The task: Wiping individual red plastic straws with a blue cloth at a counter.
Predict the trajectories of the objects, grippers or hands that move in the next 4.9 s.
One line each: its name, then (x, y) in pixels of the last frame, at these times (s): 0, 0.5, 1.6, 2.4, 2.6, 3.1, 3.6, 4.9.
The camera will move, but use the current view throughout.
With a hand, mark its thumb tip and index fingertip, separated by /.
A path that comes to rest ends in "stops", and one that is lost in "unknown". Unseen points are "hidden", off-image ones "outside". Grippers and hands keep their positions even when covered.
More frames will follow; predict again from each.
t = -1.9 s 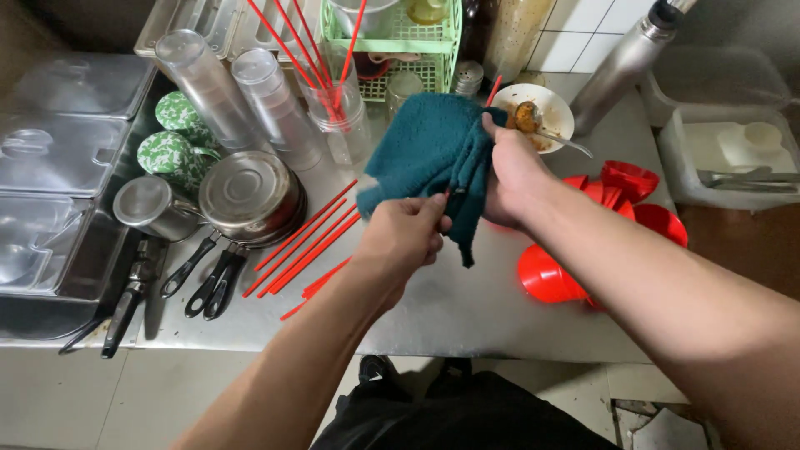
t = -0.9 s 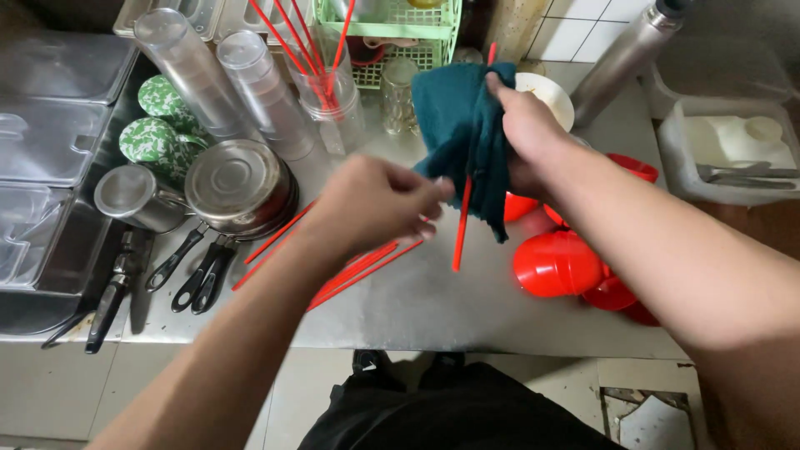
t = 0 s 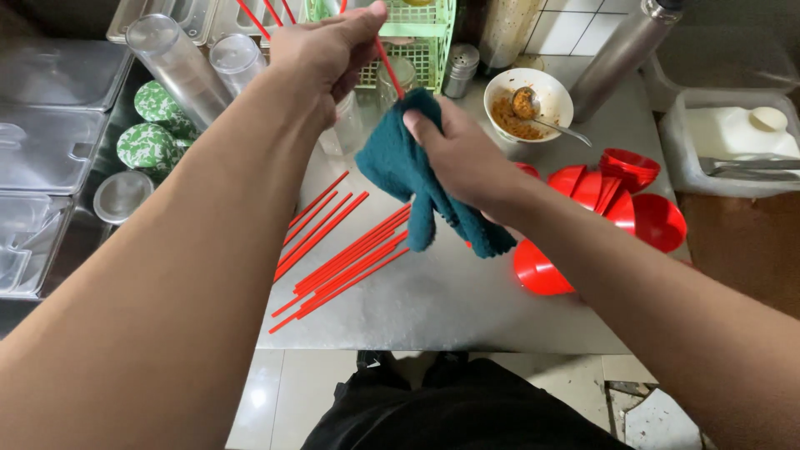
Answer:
teal blue cloth: (415, 165) (414, 191) (431, 251) (431, 228) (427, 225) (424, 217) (436, 204) (464, 149)
red plastic straw: (400, 94) (387, 105) (395, 173) (426, 183) (419, 182) (425, 203) (433, 186) (426, 175)
left hand: (385, 16)/(385, 27) (360, 31)/(373, 43) (395, 132)/(393, 133) (418, 121)/(417, 119) (406, 90)/(410, 95) (406, 98)/(401, 103) (401, 97)/(395, 121) (392, 226)/(391, 213)
right hand: (409, 110)/(401, 117) (403, 133)/(398, 143) (411, 200)/(404, 211) (418, 177)/(411, 184) (417, 178)/(412, 188) (412, 176)/(409, 185) (440, 152)/(430, 160) (488, 100)/(475, 108)

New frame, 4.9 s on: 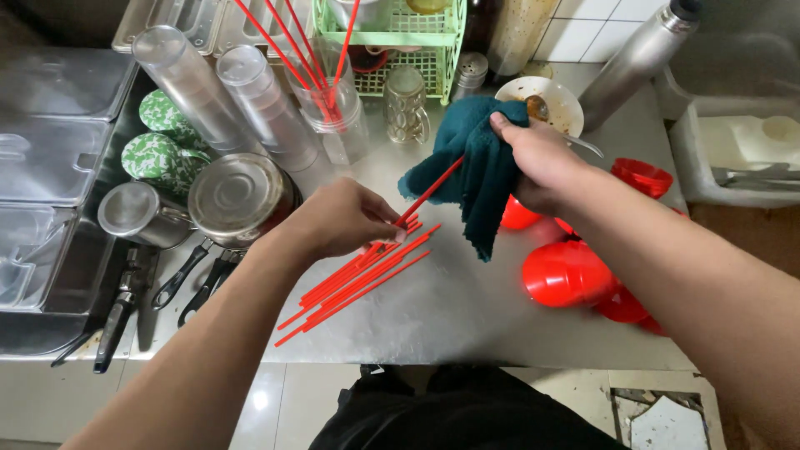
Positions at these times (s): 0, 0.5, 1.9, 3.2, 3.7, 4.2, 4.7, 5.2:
teal blue cloth: (472, 162) (500, 158) (468, 163) (452, 149) (446, 138) (442, 173) (463, 178) (469, 165)
red plastic straw: (434, 188) (297, 79) (276, 77) stops
red plastic straw: hidden hidden hidden (412, 74) (453, 82) (452, 136) (470, 172) (471, 176)
left hand: (398, 238)/(398, 225) (301, 120)/(303, 99) (313, 104)/(266, 82) (386, 144)/(389, 126) (421, 146)/(433, 108) (418, 181)/(418, 178) (436, 193)/(435, 194) (431, 203)/(431, 204)
right hand: (498, 116)/(484, 123) (531, 109)/(511, 117) (494, 111)/(474, 126) (479, 83)/(444, 105) (458, 83)/(433, 103) (461, 128)/(438, 139) (485, 135)/(462, 143) (494, 134)/(473, 136)

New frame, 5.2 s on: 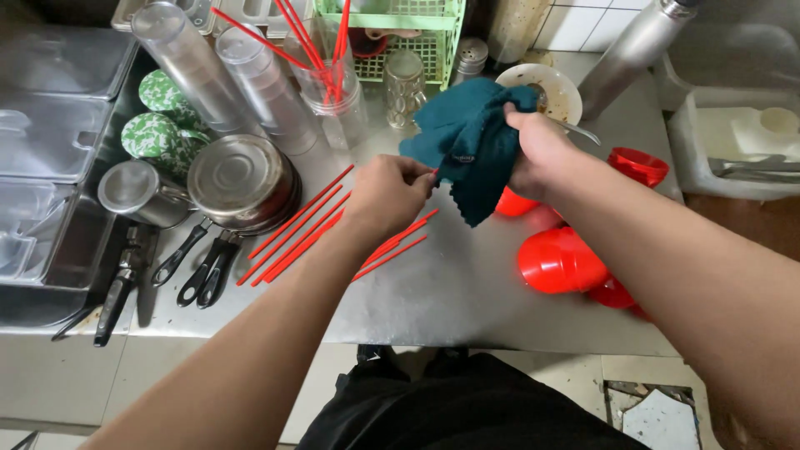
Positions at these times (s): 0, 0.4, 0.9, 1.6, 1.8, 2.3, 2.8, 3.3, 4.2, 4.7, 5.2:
teal blue cloth: (470, 140) (471, 145) (453, 146) (450, 152) (448, 156) (441, 159) (445, 211) (441, 232) (435, 227) (458, 174) (474, 143)
red plastic straw: (472, 150) (457, 140) (473, 129) (480, 181) (473, 179) (436, 76) (414, 105) (441, 196) (435, 206) (463, 154) (483, 125)
left hand: (431, 177)/(431, 178) (411, 164)/(417, 156) (436, 176)/(442, 182) (448, 53)/(456, 60) (448, 49)/(459, 62) outside/(429, 2) (415, 49)/(403, 38) (426, 130)/(414, 92) (438, 128)/(422, 90) (421, 207)/(419, 189) (434, 213)/(436, 182)
right hand: (497, 107)/(475, 109) (498, 107)/(471, 114) (480, 101)/(463, 109) (444, 99)/(428, 95) (441, 107)/(426, 106) (442, 116)/(430, 121) (433, 161)/(427, 164) (429, 182)/(424, 188) (436, 179)/(425, 179) (473, 126)/(457, 131) (499, 89)/(480, 89)

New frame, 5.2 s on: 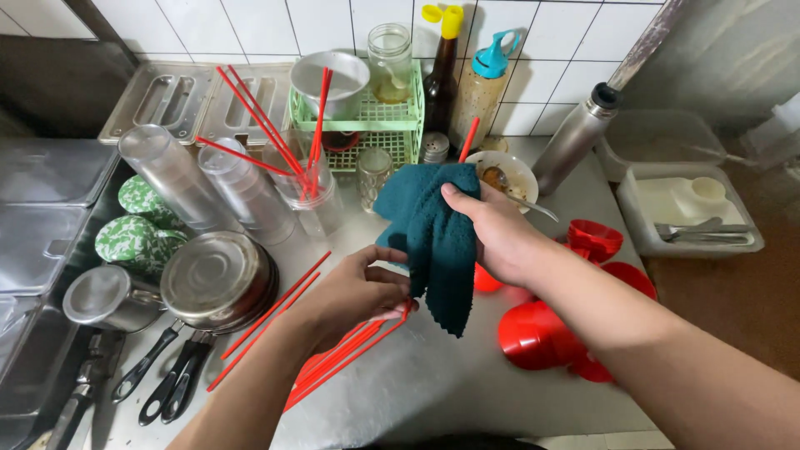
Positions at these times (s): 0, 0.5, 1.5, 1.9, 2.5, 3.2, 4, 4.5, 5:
teal blue cloth: (434, 231) (452, 219) (426, 221) (434, 241) (421, 284) (428, 297) (418, 273) (433, 230) (444, 273)
red plastic straw: (440, 215) (456, 199) (417, 262) (439, 232) (398, 217) (386, 210) (409, 267) (408, 245) (249, 197)
left hand: (404, 297)/(405, 266) (406, 297)/(410, 278) (395, 311)/(401, 304) (382, 194)/(383, 206) (387, 160)/(379, 161) (368, 151)/(355, 157) (388, 200)/(382, 192) (374, 273)/(369, 270) (163, 199)/(170, 192)
right hand: (450, 187)/(435, 185) (462, 177)/(446, 179) (439, 186)/(424, 193) (429, 194)/(421, 201) (404, 238)/(398, 242) (409, 247)/(416, 232) (417, 228)/(404, 228) (452, 195)/(438, 201) (442, 223)/(430, 227)

